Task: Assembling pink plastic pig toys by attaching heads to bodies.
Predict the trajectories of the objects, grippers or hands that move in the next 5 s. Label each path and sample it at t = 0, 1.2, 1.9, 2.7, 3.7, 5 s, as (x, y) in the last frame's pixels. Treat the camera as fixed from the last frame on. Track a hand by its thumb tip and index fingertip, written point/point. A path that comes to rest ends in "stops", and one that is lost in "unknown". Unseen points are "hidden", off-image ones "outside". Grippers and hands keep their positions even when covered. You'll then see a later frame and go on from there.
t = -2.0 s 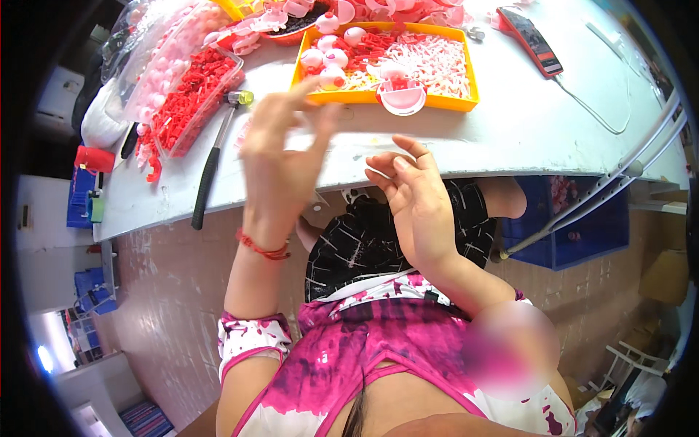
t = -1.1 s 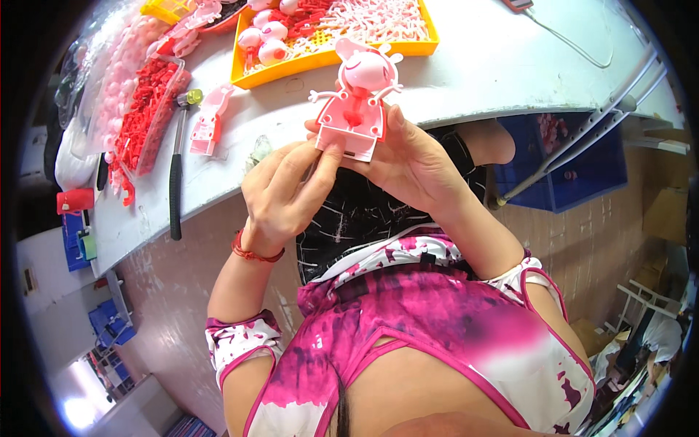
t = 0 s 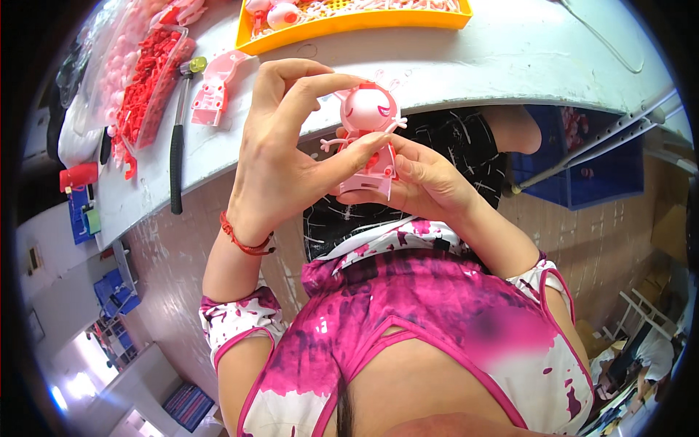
pink pig toy half with inner head and arms: (367, 140) (360, 158) (360, 145) (358, 153) (385, 110) (397, 95)
left hand: (360, 133)/(357, 81) (333, 152)/(339, 106) (319, 121)/(331, 91) (346, 150)/(362, 130) (301, 105)/(309, 86) outside
right hand: (395, 151)/(344, 127) (391, 172)/(339, 162) (398, 140)/(332, 151) (394, 140)/(334, 145) (436, 119)/(357, 120) (446, 107)/(359, 109)

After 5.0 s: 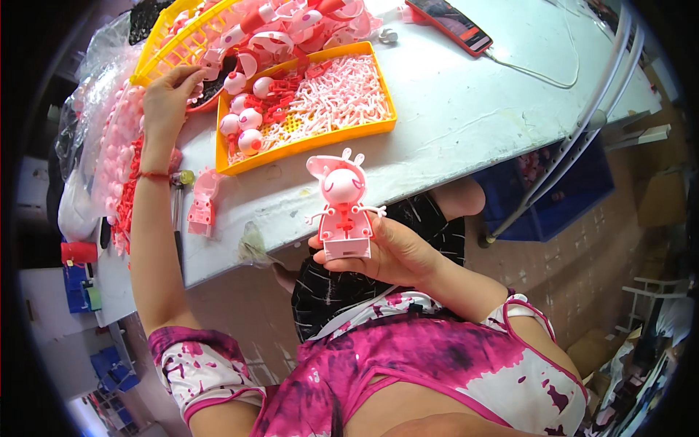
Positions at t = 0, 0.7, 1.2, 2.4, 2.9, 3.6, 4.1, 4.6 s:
pink pig toy half with inner head and arms: (343, 208) (482, 154) (501, 166) (321, 179) (324, 180) (324, 188) (309, 205) (285, 193)
pink and red pig toy cover shell: (204, 201) (204, 201) (204, 201) hidden hidden (192, 218) (209, 212) (189, 207)
left hand: (201, 74)/(203, 71) (399, 58)/(399, 50) (427, 12)/(424, 3) (293, 200)/(296, 169) (302, 194)/(309, 162) (202, 224)/(185, 212) (216, 229)/(197, 212) (206, 229)/(174, 208)
right hand: (379, 213)/(318, 219) (519, 175)/(452, 148) (529, 189)/(476, 162) (352, 180)/(304, 181) (351, 179)/(306, 178) (353, 196)/(307, 190) (338, 216)/(296, 205) (310, 201)/(273, 195)

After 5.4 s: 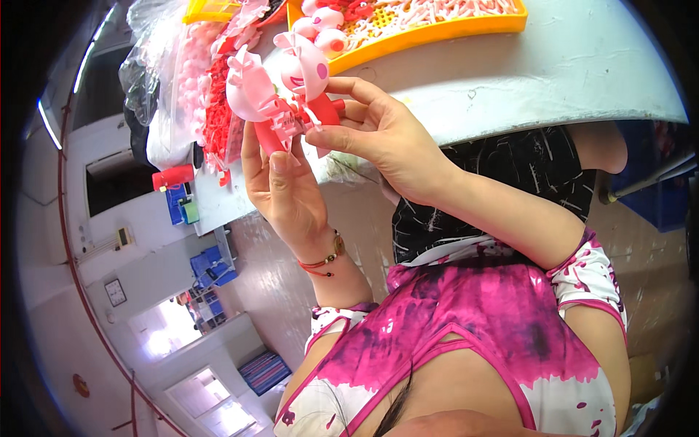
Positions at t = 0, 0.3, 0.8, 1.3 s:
pink and red pig toy cover shell: (260, 106) (268, 104) (276, 104) (285, 100)
left hand: (270, 156)/(249, 119) (281, 155)/(252, 117) (292, 148)/(259, 121) (294, 143)/(265, 117)

